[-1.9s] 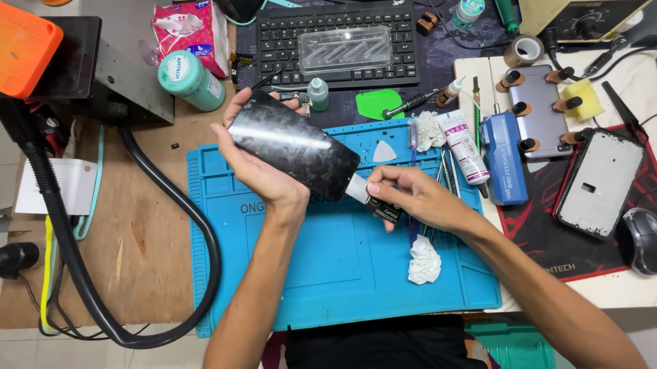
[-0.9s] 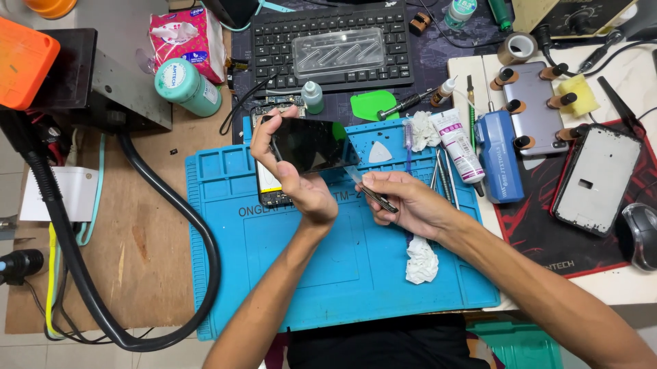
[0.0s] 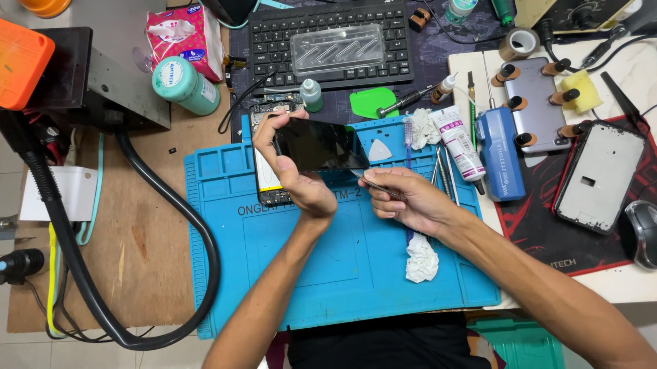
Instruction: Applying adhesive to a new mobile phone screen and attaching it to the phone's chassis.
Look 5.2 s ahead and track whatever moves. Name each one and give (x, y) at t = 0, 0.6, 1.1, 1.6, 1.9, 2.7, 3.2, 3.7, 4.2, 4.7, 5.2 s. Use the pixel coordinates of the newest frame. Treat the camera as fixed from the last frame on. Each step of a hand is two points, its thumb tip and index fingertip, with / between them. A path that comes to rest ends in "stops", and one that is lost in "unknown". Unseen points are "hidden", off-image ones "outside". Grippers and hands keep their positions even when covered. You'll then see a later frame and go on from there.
phone screen with flex cable: (320, 146) (322, 144) (324, 143) (322, 143) (325, 144) (340, 148) (346, 142) (356, 121) (350, 143) stops
black phone frame with silver plate: (320, 149) (322, 147) (324, 146) (322, 146) (325, 147) (340, 150) (346, 144) (356, 121) (358, 127) (357, 123) (352, 122)
black-handled metal pry blade: (374, 184) (380, 180) (382, 180) (382, 181) (381, 182) (381, 191) (381, 197) (405, 150) (386, 151) (387, 154) (402, 148)
left hand: (277, 160)/(285, 121) (269, 154)/(283, 117) (269, 154)/(280, 116) (275, 161)/(283, 123) (284, 166)/(289, 123) (319, 175)/(317, 131) (329, 180)/(322, 132) (360, 152)/(348, 114) (355, 152)/(361, 118) (374, 151)/(367, 124) (382, 137)/(357, 135)
right hand: (370, 178)/(362, 184) (373, 174)/(363, 179) (376, 172)/(365, 177) (374, 175)/(366, 180) (373, 176)/(366, 181) (370, 179)/(365, 188) (371, 170)/(360, 184) (405, 139)/(396, 139) (391, 163)/(388, 161) (394, 167)/(391, 164) (394, 175)/(392, 171)

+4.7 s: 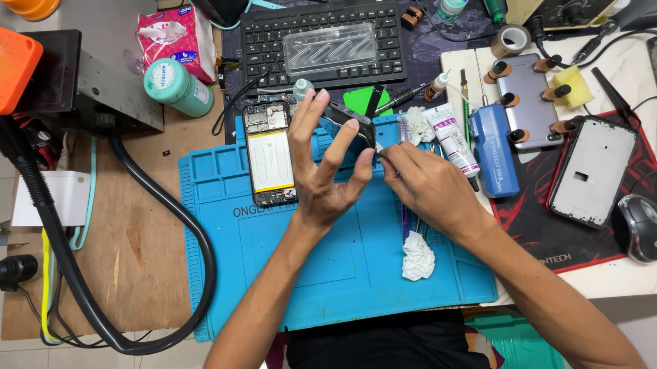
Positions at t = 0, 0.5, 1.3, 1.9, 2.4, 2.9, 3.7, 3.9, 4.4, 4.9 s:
phone screen with flex cable: (344, 141) (341, 142) (341, 143) (343, 155) (322, 127) (299, 131) (319, 130) (316, 134) (312, 133) (311, 131)
black phone frame with silver plate: (350, 120) (343, 119) (351, 117) (363, 132) (365, 120) (361, 121) (476, 135) (464, 157) (465, 156) (450, 164)
black-handled metal pry blade: (381, 151) (397, 144) (425, 132) (415, 150) hidden hidden hidden hidden hidden hidden
left hand: (368, 148)/(359, 121) (375, 133)/(350, 132) (376, 137)/(329, 115) (365, 152)/(317, 127) (335, 154)/(285, 81) (367, 142)/(352, 106) (392, 147)/(358, 85) (383, 158)/(369, 134) (358, 135)/(337, 91) (369, 138)/(352, 104)
right hand: (388, 164)/(385, 161) (389, 172)/(387, 168) (435, 137)/(437, 148) (381, 196)/(382, 122) (378, 193)/(385, 120) (374, 187)/(397, 112) (383, 170)/(393, 154) (384, 163)/(380, 161) (378, 179)/(396, 127) (374, 178)/(407, 117)

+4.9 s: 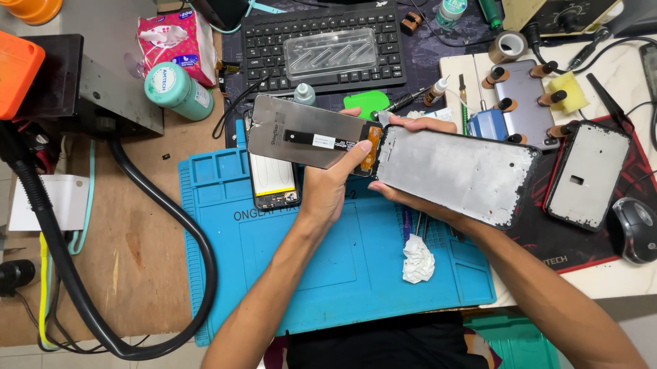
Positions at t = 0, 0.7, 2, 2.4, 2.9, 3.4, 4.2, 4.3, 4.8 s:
phone screen with flex cable: (313, 136) (292, 131) (346, 155) (346, 176) (349, 165) (351, 160) (350, 175) stops
black phone frame with silver plate: (455, 172) (482, 114) (384, 175) (387, 167) stops
black-handled metal pry blade: hidden (385, 120) (395, 130) (423, 144) stops
left hand: (370, 143)/(354, 109) (342, 128)/(326, 96) (355, 143)/(358, 137) (355, 143)/(357, 138) (360, 138)/(362, 129) (359, 135)/(363, 134) (354, 142)/(357, 134) (353, 142)/(356, 134) (353, 136)/(355, 132)
right hand: (375, 183)/(409, 123) (398, 172)/(419, 90) (385, 169)/(384, 138) (390, 162)/(385, 149) (389, 127)/(380, 114) (374, 113)/(366, 110) (403, 134)/(404, 146) (409, 122)/(406, 134) (417, 117)/(403, 118)

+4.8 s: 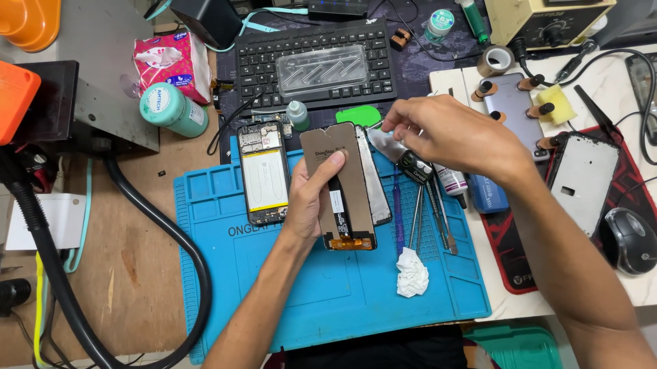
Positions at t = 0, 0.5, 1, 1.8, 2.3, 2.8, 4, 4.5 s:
left hand: (342, 152)/(344, 148) (340, 150)/(342, 146) (335, 152)/(342, 141) (337, 153)/(341, 138) (346, 159)/(340, 154) (349, 158)/(340, 155) (340, 153)/(348, 155) (333, 148)/(319, 111)
right hand: (405, 132)/(391, 133) (405, 127)/(379, 114) (380, 162)/(375, 128) (371, 161)/(371, 128) (347, 150)/(350, 127) (348, 147)/(351, 129) (347, 153)/(360, 149) (378, 131)/(395, 139)

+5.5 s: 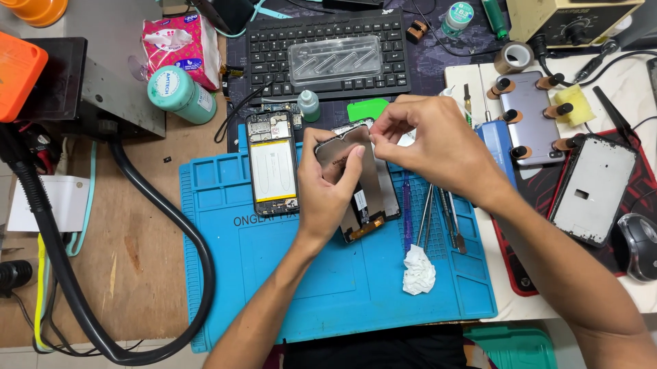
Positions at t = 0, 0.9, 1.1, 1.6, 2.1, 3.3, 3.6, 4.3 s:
phone screen with flex cable: (352, 181) (352, 189) (367, 196) (407, 202) (432, 188) (360, 95) stops
blue rotary glue remover tool: (499, 152) (499, 152) (499, 152) (509, 168) (516, 176) (440, 149) (425, 171) (424, 177)
left hand: (360, 149)/(338, 147) (360, 147)/(342, 144) (378, 155)/(361, 151) (433, 163)/(420, 153) (456, 149)/(435, 140) (335, 129)/(342, 108) (335, 139)/(342, 111) (334, 141)/(338, 111)
right hand: (371, 141)/(374, 146) (372, 149)/(377, 147) (390, 156)/(400, 153) (492, 167)/(515, 145) (496, 183)/(542, 128) (415, 166)/(423, 124) (397, 190)/(406, 146) (399, 200)/(407, 155)

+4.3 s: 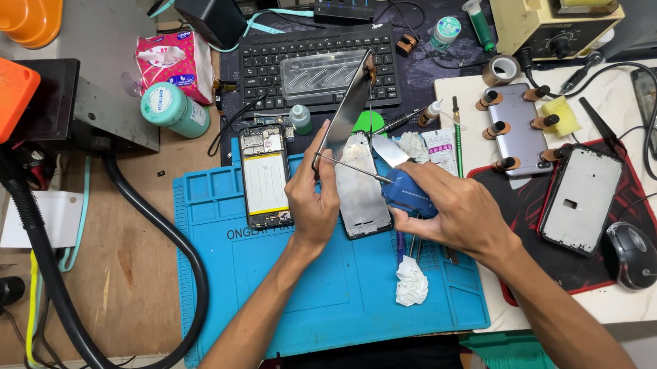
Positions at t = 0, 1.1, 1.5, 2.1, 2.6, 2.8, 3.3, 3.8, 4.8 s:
phone screen with flex cable: (346, 111) (345, 111) (343, 112) (320, 173) (307, 179) (307, 179) (307, 176) (307, 177) (324, 159)
blue rotary glue remover tool: (410, 193) (409, 197) (422, 183) (425, 177) (414, 190) (411, 194) (409, 194) (408, 195) (416, 189)
left hand: (322, 157)/(326, 127) (323, 157)/(324, 127) (322, 149)/(325, 127) (315, 142)/(317, 126) (318, 155)/(315, 138) (319, 154)/(318, 139) (318, 153)/(319, 138) (318, 154)/(317, 139) (314, 149)/(324, 140)
right hand: (387, 213)/(395, 169) (386, 218)/(397, 174) (395, 200)/(411, 156) (398, 189)/(414, 146) (390, 208)/(401, 162) (387, 211)/(397, 168) (384, 211)/(394, 168) (384, 212)/(393, 169) (389, 203)/(403, 160)

